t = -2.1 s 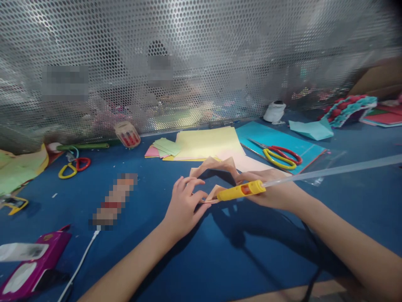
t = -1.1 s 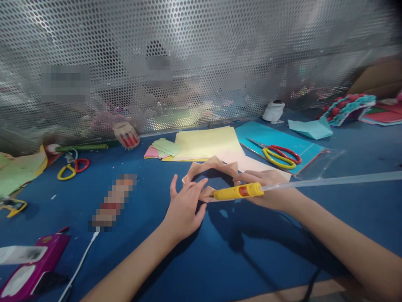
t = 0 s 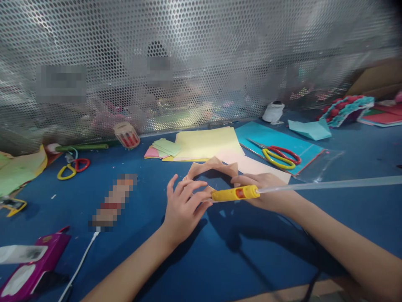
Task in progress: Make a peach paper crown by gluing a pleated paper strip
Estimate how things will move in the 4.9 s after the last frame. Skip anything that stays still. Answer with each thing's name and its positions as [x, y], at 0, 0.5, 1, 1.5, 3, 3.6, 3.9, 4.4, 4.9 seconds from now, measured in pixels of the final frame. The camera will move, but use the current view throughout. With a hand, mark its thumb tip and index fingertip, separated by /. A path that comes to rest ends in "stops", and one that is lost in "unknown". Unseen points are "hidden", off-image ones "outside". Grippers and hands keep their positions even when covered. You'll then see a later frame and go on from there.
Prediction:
yellow hot glue gun: [238, 194] [239, 193] [239, 193] [239, 193] [243, 197] [241, 196] [242, 196] [244, 195] [247, 198]
peach paper crown: [211, 179] [211, 179] [211, 179] [211, 179] [205, 181] stops
left hand: [210, 198]/[209, 200] [206, 198]/[205, 208] [208, 196]/[205, 203] [192, 190]/[197, 198] [203, 198]/[209, 189] [204, 203]/[209, 197] [209, 202]/[210, 199] [209, 200]/[209, 201] [209, 200]/[209, 197]

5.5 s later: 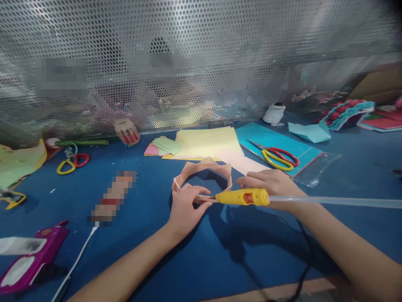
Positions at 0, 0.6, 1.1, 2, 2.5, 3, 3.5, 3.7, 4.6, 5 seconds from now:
yellow hot glue gun: [244, 197] [248, 198] [249, 196] [251, 188] [252, 186] [246, 192] [245, 188] [246, 187] [241, 190] [243, 192]
left hand: [209, 200]/[209, 196] [210, 200]/[210, 201] [210, 200]/[209, 202] [204, 197]/[205, 201] [199, 198]/[200, 203] [203, 211]/[199, 207] [211, 206]/[216, 194] [200, 196]/[214, 189] [210, 199]/[213, 182] [208, 199]/[214, 182]
right hand: [243, 192]/[240, 188] [245, 189]/[243, 187] [248, 189]/[242, 185] [251, 183]/[244, 181] [250, 184]/[244, 180] [244, 189]/[240, 186] [244, 187]/[240, 185] [246, 185]/[243, 184] [244, 186]/[238, 187] [244, 187]/[239, 186]

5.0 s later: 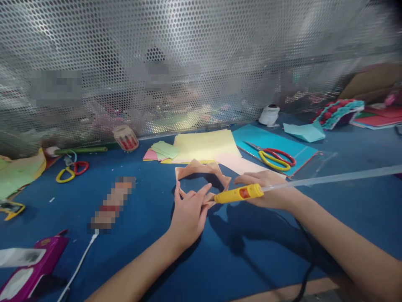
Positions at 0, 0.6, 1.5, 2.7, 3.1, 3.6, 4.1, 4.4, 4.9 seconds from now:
left hand: [207, 202]/[212, 185] [202, 203]/[210, 186] [199, 201]/[209, 190] [208, 205]/[212, 198] [208, 204]/[213, 194] [209, 205]/[211, 189] [205, 205]/[210, 189] [205, 206]/[210, 190] [203, 208]/[212, 192]

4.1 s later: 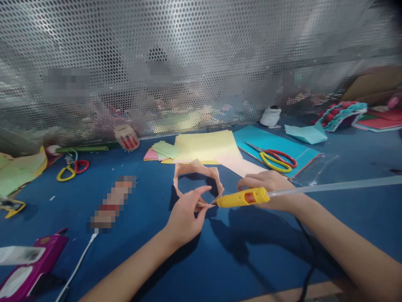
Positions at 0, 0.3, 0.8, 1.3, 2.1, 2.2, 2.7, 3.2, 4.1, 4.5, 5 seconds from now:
yellow hot glue gun: [245, 198] [245, 198] [248, 193] [244, 193] [242, 194] [243, 194] [241, 196] [244, 194] [245, 194] stops
peach paper crown: [199, 184] [198, 184] [197, 184] [194, 184] [197, 186] [199, 186] [209, 180] [209, 180] [205, 182] stops
left hand: [206, 206]/[211, 190] [205, 207]/[210, 190] [204, 208]/[213, 193] [209, 211]/[209, 204] [212, 213]/[209, 206] [211, 210]/[210, 203] [212, 210]/[214, 204] [210, 205]/[211, 209] [212, 210]/[208, 210] [204, 205]/[205, 212] [204, 207]/[207, 208]

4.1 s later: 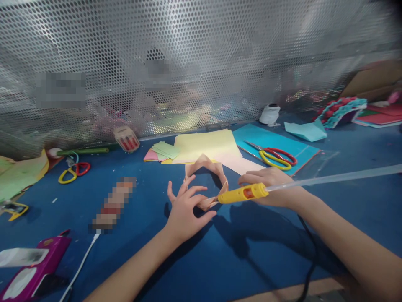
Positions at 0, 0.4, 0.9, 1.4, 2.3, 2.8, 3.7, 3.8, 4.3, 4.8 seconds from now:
yellow hot glue gun: [245, 193] [248, 189] [248, 192] [243, 194] [244, 192] [249, 188] [261, 160] [258, 157] [253, 157] [265, 166]
peach paper crown: [205, 181] [204, 181] [207, 182] [203, 181] [203, 182] [201, 180] [192, 179] [191, 179] [175, 173] [175, 177]
left hand: [213, 209]/[209, 209] [204, 204]/[205, 211] [204, 206]/[207, 207] [212, 210]/[215, 184] [212, 205]/[207, 177] [203, 202]/[201, 175] [197, 198]/[197, 202] [193, 197]/[194, 202] [189, 188]/[186, 177] [166, 204]/[166, 209]
right hand: [245, 189]/[242, 187] [247, 187]/[243, 186] [246, 189]/[242, 188] [241, 192]/[239, 190] [244, 191]/[239, 189] [248, 186]/[245, 185] [244, 172]/[251, 173] [242, 169]/[253, 174] [247, 163]/[255, 167] [258, 165]/[267, 164]

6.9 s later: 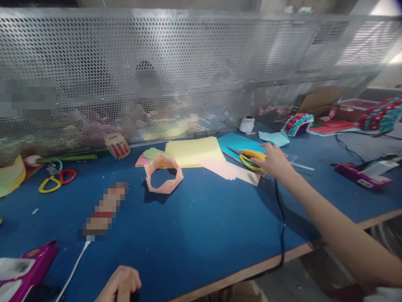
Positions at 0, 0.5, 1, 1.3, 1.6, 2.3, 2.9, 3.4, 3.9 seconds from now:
peach paper crown: [163, 174] [163, 174] [163, 174] [163, 174] [164, 171] [149, 162] stops
peach paper strips: [230, 170] [220, 169] [221, 160] [207, 182] [208, 183] [202, 188] [197, 188] [193, 188] [192, 188]
right hand: [248, 159]/[254, 149] [216, 173]/[225, 155] [223, 162]/[220, 157] [216, 177]/[211, 177] [214, 180]/[215, 180] [208, 185]/[200, 184] [211, 189]/[205, 172] [205, 188]/[197, 176] [205, 188]/[195, 183]

